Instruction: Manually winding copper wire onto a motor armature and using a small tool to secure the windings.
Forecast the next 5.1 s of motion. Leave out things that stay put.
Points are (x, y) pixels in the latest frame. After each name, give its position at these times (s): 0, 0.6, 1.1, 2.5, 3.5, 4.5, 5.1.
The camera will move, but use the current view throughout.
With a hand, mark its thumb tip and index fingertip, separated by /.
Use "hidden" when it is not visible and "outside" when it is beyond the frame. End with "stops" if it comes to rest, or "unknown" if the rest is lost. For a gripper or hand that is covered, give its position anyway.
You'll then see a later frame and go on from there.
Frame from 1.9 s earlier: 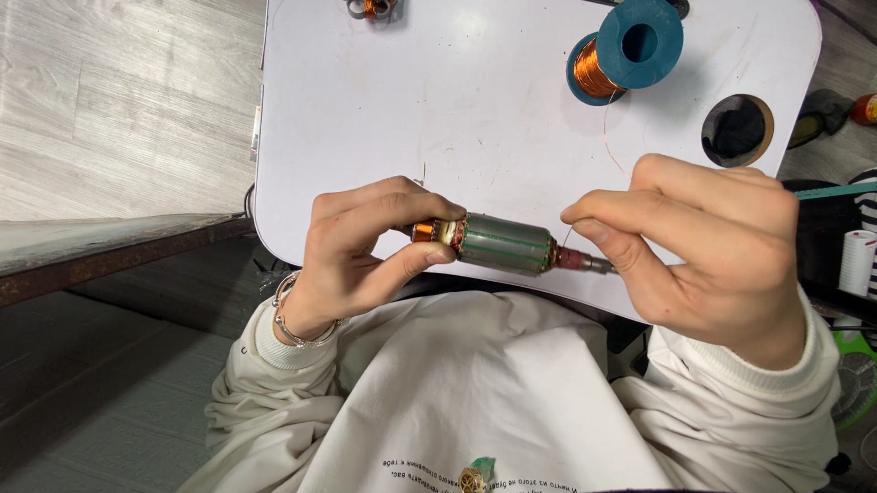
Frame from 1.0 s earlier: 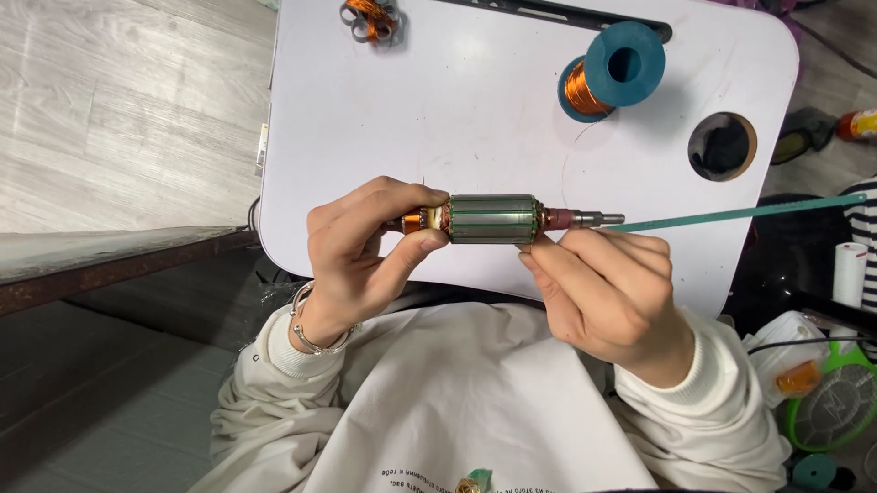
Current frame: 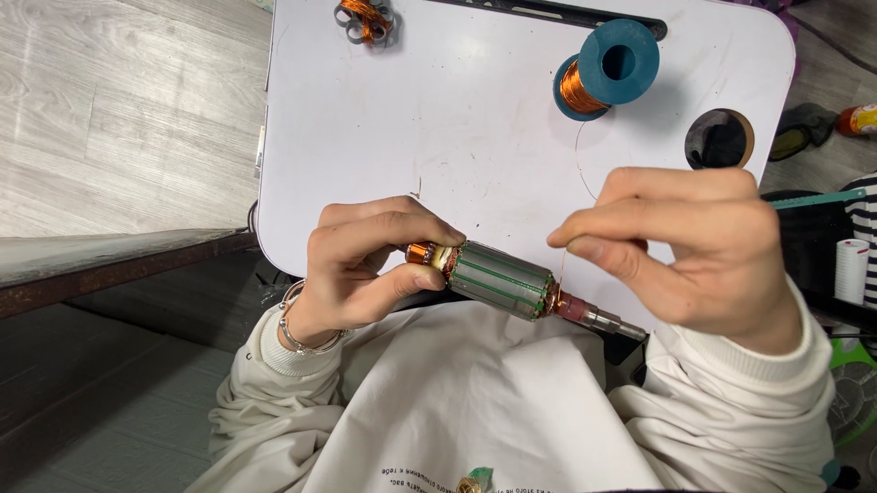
green motor armature with metal shaft: (502, 281) (484, 208) (496, 268) (492, 245) (497, 192) (506, 221) (495, 194)
thin copper wire strand: (563, 257) (521, 232) (547, 257) (541, 235) (538, 211) (552, 212) (589, 184)
left hand: (440, 276)/(450, 239) (436, 221)/(427, 200) (434, 275)/(443, 232) (440, 256)/(445, 221) (459, 204)/(454, 179) (458, 202)/(471, 193) (447, 190)/(474, 176)
right hand: (570, 234)/(559, 229) (534, 233)/(534, 240) (566, 234)/(556, 243) (557, 220)/(554, 225) (549, 202)/(544, 208) (550, 206)/(554, 201) (569, 189)/(577, 152)

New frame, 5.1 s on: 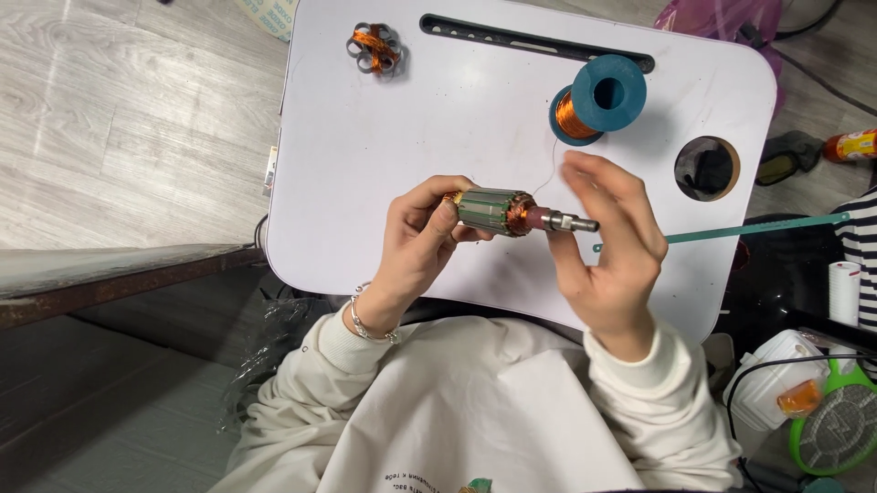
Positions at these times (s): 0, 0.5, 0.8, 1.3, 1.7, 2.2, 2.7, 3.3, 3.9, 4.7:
green motor armature with metal shaft: (496, 211) (534, 252) (561, 268) (568, 273) (569, 280) (549, 287) (545, 287) (554, 280) (554, 285) (542, 294)
thin copper wire strand: (552, 164) (552, 164) (552, 164) (552, 164) (552, 164) (552, 164) (552, 164) (552, 164) (552, 164) (527, 175)
left hand: (451, 206)/(477, 194) (497, 278)/(489, 244) (521, 300)/(521, 290) (542, 332)/(537, 307) (512, 348)/(540, 324) (557, 291)/(570, 253) (533, 266)/(548, 255) (532, 254)/(532, 257) (532, 267)/(518, 272) (531, 274)/(530, 269)
right hand: (565, 207)/(572, 173) (512, 295)/(526, 247) (535, 300)/(544, 250) (547, 302)/(580, 229) (543, 320)/(584, 233) (527, 323)/(564, 234) (529, 319)/(560, 231) (562, 311)/(563, 235) (565, 322)/(548, 246) (555, 313)/(529, 252)

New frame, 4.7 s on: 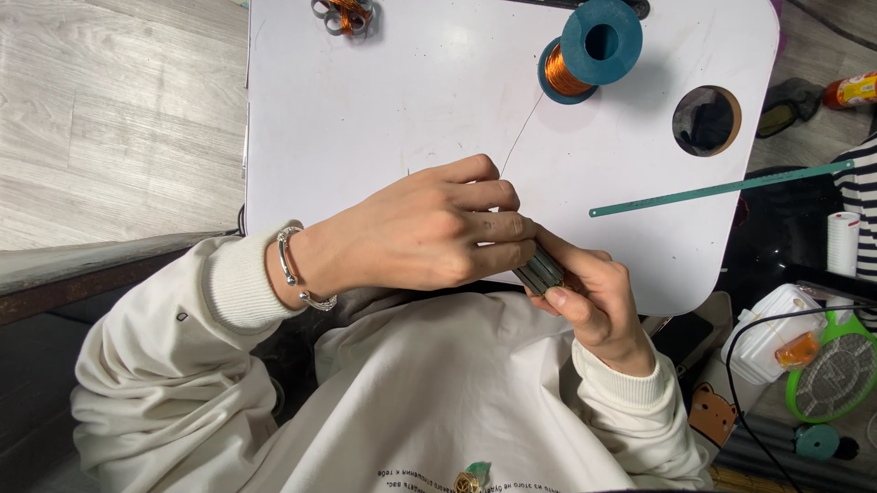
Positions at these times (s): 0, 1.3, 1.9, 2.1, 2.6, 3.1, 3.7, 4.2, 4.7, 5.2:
green motor armature with metal shaft: (539, 267) (532, 258) (522, 261) (519, 259) (517, 260) (519, 265) (516, 266) (518, 262) (521, 263) (517, 247)
thin copper wire strand: (518, 138) (492, 143) stops
left hand: (526, 246)/(525, 241) (507, 233)/(483, 245) (499, 233)/(475, 247) (495, 234)/(467, 253) (490, 243)/(469, 258) (498, 240)/(477, 250) (495, 256)/(513, 234) (493, 254)/(513, 235) (492, 263)/(513, 239) (502, 258)/(504, 216)
right hand: (553, 286)/(523, 223) (551, 284)/(515, 226) (539, 284)/(515, 223) (537, 283)/(512, 223) (535, 287)/(507, 226) (534, 285)/(509, 230) (531, 280)/(499, 236) (536, 273)/(498, 239) (541, 279)/(503, 242) (536, 276)/(520, 215)

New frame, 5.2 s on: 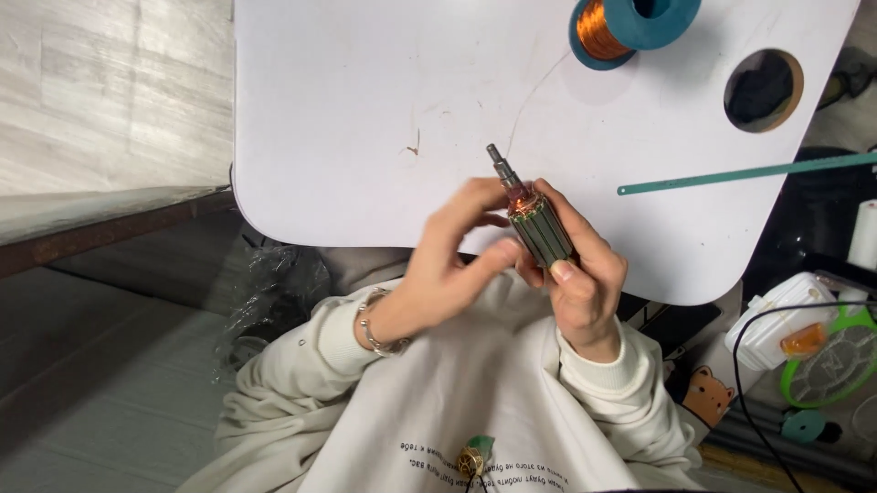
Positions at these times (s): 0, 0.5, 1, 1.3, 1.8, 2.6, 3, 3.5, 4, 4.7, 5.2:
green motor armature with metal shaft: (539, 229) (519, 233) (491, 226) (498, 227) (511, 207) (486, 195) (443, 197) (350, 196) (394, 240) (436, 265) (433, 254)
thin copper wire strand: (529, 99) (529, 99) (529, 99) (539, 162) (544, 155) (626, 155) (650, 116) (597, 104) (512, 175) (540, 154) (574, 143)
left hand: (524, 244)/(528, 194) (524, 247)/(530, 234) (503, 242)/(489, 249) (508, 239)/(499, 253) (517, 215)/(513, 236) (498, 209)/(495, 218) (454, 212)/(446, 221) (363, 206)/(351, 223) (405, 256)/(409, 251) (447, 287)/(452, 280) (446, 273)/(432, 279)
right hand: (557, 264)/(544, 192) (534, 276)/(552, 202) (612, 174)/(603, 133) (549, 152)/(536, 143) (540, 144)/(533, 138) (673, 127)/(657, 141) (793, 46)/(772, 60) outside/(810, 19) (579, 202)/(559, 174) (475, 238)/(471, 220) (481, 215)/(477, 208)

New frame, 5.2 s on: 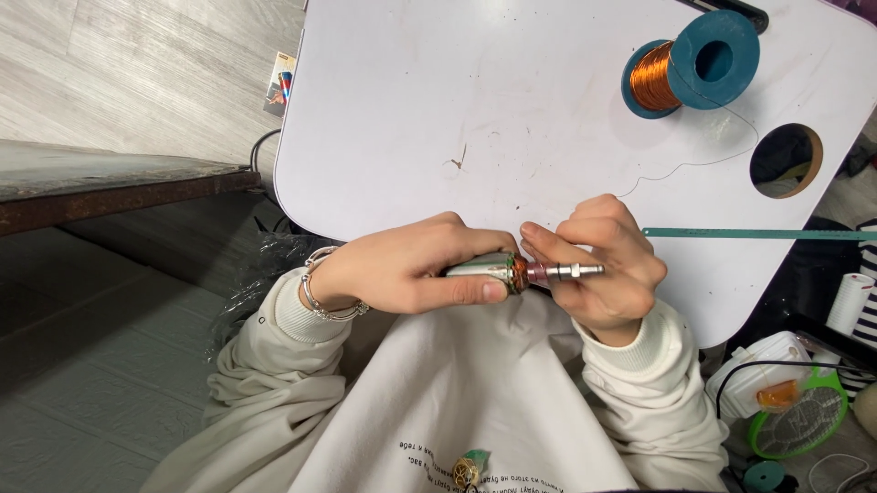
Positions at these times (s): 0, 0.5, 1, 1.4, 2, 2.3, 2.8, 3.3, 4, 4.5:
green motor armature with metal shaft: (489, 271) (491, 253) (502, 254) (509, 257) (507, 255) (507, 254) (510, 262) stops
thin copper wire strand: (633, 186) (674, 200) (682, 203) (677, 200) (651, 195) (648, 197) (646, 196) (646, 198) (645, 201) (628, 193)
left hand: (503, 292)/(482, 294) (506, 274)/(516, 254) (517, 275)/(534, 237) (521, 278)/(548, 237) (519, 275)/(536, 238) (517, 275)/(528, 238) (518, 285)/(536, 242) (529, 285)/(528, 227) (527, 282)/(546, 234) (523, 283)/(534, 242)
right hand: (532, 239)/(527, 231) (552, 225)/(554, 239) (574, 246)/(570, 254) (563, 260)/(572, 262) (566, 271)/(565, 262) (556, 274)/(552, 260) (563, 256)/(557, 254) (551, 276)/(546, 237) (566, 267)/(558, 251) (559, 260)/(552, 252)

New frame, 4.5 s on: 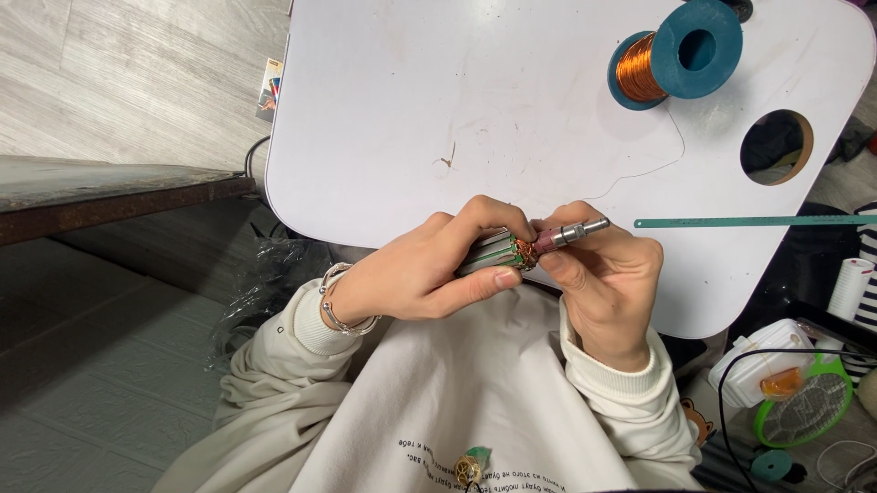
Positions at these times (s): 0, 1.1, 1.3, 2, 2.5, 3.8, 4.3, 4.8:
green motor armature with metal shaft: (503, 252) (503, 249) (498, 250) (502, 260) (498, 262) (505, 278) (499, 308) (492, 283)
thin copper wire strand: (614, 183) (635, 208) (635, 205) (633, 196) (609, 188) (683, 201) (672, 193) (656, 198)
left hand: (509, 276)/(520, 235) (503, 261)/(524, 228) (504, 271)/(524, 228) (507, 284)/(523, 236) (502, 282)/(511, 241) (511, 299)/(531, 251) (506, 339)/(529, 298) (506, 317)/(534, 256)
right hand: (547, 252)/(541, 245) (546, 275)/(535, 261) (535, 275)/(537, 257) (566, 266)/(572, 254) (557, 279)/(559, 258) (565, 270)/(551, 277) (550, 295)/(545, 293) (559, 252)/(546, 265)

